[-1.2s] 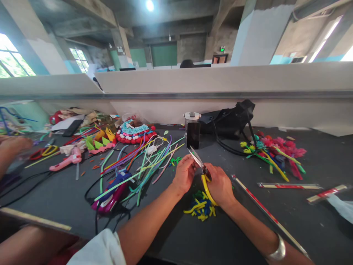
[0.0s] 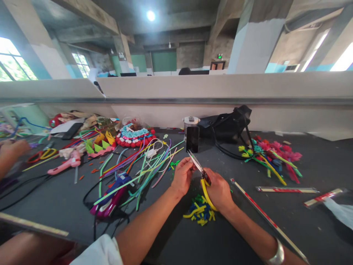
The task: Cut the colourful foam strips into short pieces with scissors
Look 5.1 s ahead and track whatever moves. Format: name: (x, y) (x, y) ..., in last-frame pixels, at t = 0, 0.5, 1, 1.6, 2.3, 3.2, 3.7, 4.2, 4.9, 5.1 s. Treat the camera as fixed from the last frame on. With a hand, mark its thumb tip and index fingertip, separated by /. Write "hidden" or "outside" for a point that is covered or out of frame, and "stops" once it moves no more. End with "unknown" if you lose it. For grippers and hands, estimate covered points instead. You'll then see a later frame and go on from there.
yellow-handled scissors: (202, 175) (203, 175) (202, 175) (202, 175) (203, 175) (214, 170) stops
short green fuzzy strip: (193, 163) (193, 163) (193, 163) (193, 160) (195, 162) (197, 162) (205, 173) hidden hidden hidden
left hand: (194, 161)/(194, 164) (194, 162)/(194, 164) (194, 162)/(194, 163) (194, 162)/(194, 163) (196, 164)/(196, 165) (199, 165)/(199, 167) (206, 175)/(206, 177) (207, 175)/(206, 177) stops
right hand: (206, 180)/(202, 173) (206, 180)/(202, 172) (205, 180)/(201, 174) (205, 180)/(202, 174) (206, 180)/(202, 174) (210, 171)/(210, 166) stops

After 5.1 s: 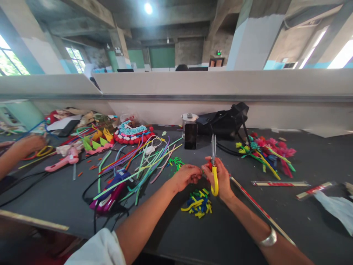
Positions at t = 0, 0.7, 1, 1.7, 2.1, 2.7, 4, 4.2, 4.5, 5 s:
yellow-handled scissors: (214, 165) (199, 172) stops
left hand: (203, 172)/(201, 175) (191, 160)/(191, 161) stops
right hand: (204, 167)/(207, 160) (199, 176)/(198, 168) (200, 176)/(199, 168) (201, 177)/(199, 171) (201, 177)/(199, 172) (200, 177)/(199, 171) (200, 177)/(199, 173) (200, 177)/(199, 172) (201, 177)/(199, 174) (201, 177)/(199, 171)

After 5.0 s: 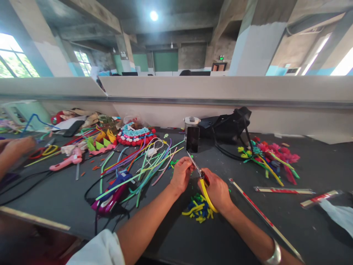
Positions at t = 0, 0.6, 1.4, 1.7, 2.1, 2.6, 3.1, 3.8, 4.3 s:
yellow-handled scissors: (201, 177) (208, 172) (216, 170) (218, 171) (210, 172) (203, 173) stops
left hand: (193, 162)/(192, 165) (196, 164)/(194, 166) (205, 175)/(206, 179) (205, 177)/(204, 177) (196, 163)/(196, 164) (193, 160)/(194, 162) (194, 162)/(194, 164) stops
right hand: (202, 181)/(200, 174) (205, 174)/(204, 172) (208, 170)/(210, 164) (208, 170)/(211, 165) (208, 173)/(208, 166) (207, 178)/(203, 170) stops

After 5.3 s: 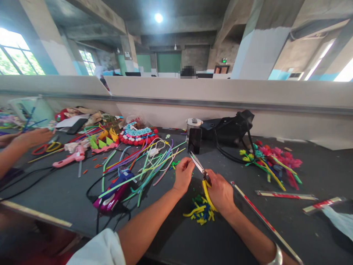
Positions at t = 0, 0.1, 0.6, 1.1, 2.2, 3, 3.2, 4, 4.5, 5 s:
yellow-handled scissors: (204, 176) (204, 176) (204, 176) (205, 176) (210, 175) (218, 172) (219, 172) (211, 174) (205, 175) (206, 175)
short green fuzzy strip: (194, 160) (194, 161) (196, 161) (197, 162) (200, 163) hidden hidden (197, 159) stops
left hand: (194, 163)/(194, 167) (195, 164)/(194, 168) (196, 165)/(195, 170) (197, 165)/(197, 170) (201, 167)/(201, 172) (206, 178)/(204, 181) (205, 175)/(205, 180) (197, 163)/(197, 164) stops
right hand: (209, 180)/(205, 173) (209, 180)/(206, 173) (209, 181)/(205, 173) (208, 181)/(204, 175) (211, 177)/(209, 172) (210, 172)/(212, 167) (210, 172)/(212, 166) (208, 175)/(208, 169) (209, 180)/(206, 172) (209, 180)/(206, 172)

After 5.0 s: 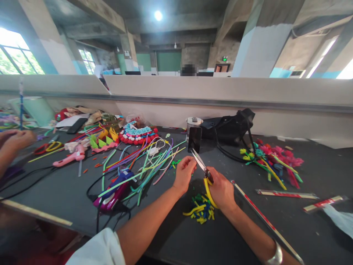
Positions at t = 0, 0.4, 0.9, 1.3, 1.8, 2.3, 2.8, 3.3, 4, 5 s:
short green fuzzy strip: (195, 158) (195, 158) (194, 159) (194, 159) (194, 159) (195, 159) (196, 159) (198, 161) (200, 163) (204, 166)
left hand: (196, 161)/(196, 165) (195, 162)/(195, 167) (195, 162)/(194, 168) (195, 162)/(194, 168) (195, 163)/(195, 168) (195, 162)/(195, 167) (196, 163)/(197, 168) (198, 164)/(198, 169) (200, 164)/(199, 170) (203, 168)/(204, 173)

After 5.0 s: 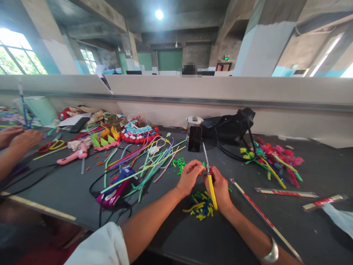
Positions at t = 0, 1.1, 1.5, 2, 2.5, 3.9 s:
yellow-handled scissors: (209, 174) (220, 167) (218, 168) (217, 168) (210, 173) (205, 172)
short green fuzzy strip: hidden hidden hidden (209, 184) (201, 161) (196, 156)
left hand: (203, 166)/(203, 171) (198, 174)/(201, 174) (203, 194)/(212, 193) (210, 185)/(208, 186) (201, 164)/(201, 165) (196, 160)/(194, 159)
right hand: (207, 176)/(205, 172) (214, 168)/(213, 165) (214, 169)/(211, 164) (212, 169)/(209, 165) (208, 172)/(206, 163) (208, 175)/(204, 167)

